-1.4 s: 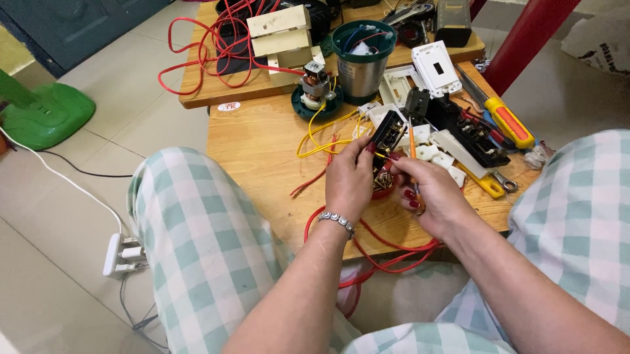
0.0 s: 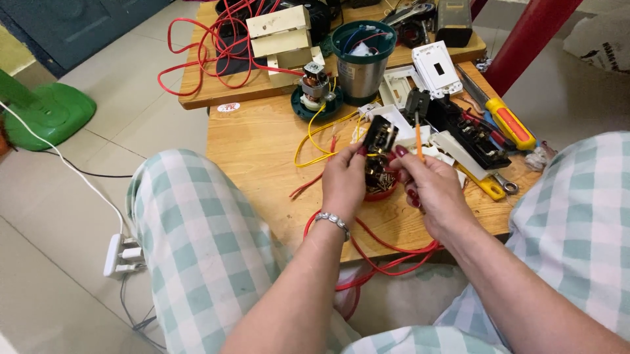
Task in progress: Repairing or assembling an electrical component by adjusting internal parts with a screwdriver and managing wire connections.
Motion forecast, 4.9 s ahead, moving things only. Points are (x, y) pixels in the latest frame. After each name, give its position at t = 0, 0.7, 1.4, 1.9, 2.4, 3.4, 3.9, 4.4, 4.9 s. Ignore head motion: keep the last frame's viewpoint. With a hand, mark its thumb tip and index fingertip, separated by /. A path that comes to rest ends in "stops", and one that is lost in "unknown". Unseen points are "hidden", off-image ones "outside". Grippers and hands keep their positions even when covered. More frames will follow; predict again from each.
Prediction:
black socket block with brass terminals: (378, 144) (371, 146) (376, 141) (354, 128) (357, 134) (362, 131) stops
small orange screwdriver: (419, 149) (411, 156) (426, 156) (405, 153) (393, 168) stops
yellow wire: (315, 159) (313, 162) (315, 164) (302, 142) (303, 147) (303, 141) stops
left hand: (360, 156)/(364, 144) (357, 154)/(358, 143) (354, 148)/(362, 144) (342, 140)/(342, 123) (343, 145)/(344, 133) (348, 144)/(353, 132) stops
right hand: (398, 152)/(393, 166) (400, 170)/(399, 166) (408, 161)/(402, 156) (410, 171)/(403, 147) (404, 178)/(394, 163) (408, 176)/(399, 178) (398, 182)/(401, 173) (400, 179)/(407, 172) (401, 176)/(402, 178)

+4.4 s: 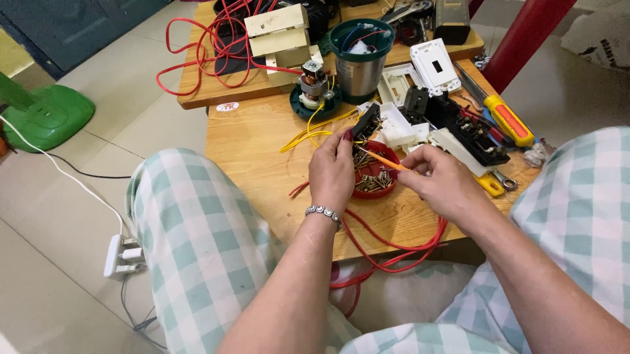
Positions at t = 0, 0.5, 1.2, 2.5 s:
right hand: (400, 176)/(407, 169) (401, 173)/(402, 175) (396, 170)/(384, 178) (394, 174)/(383, 168)

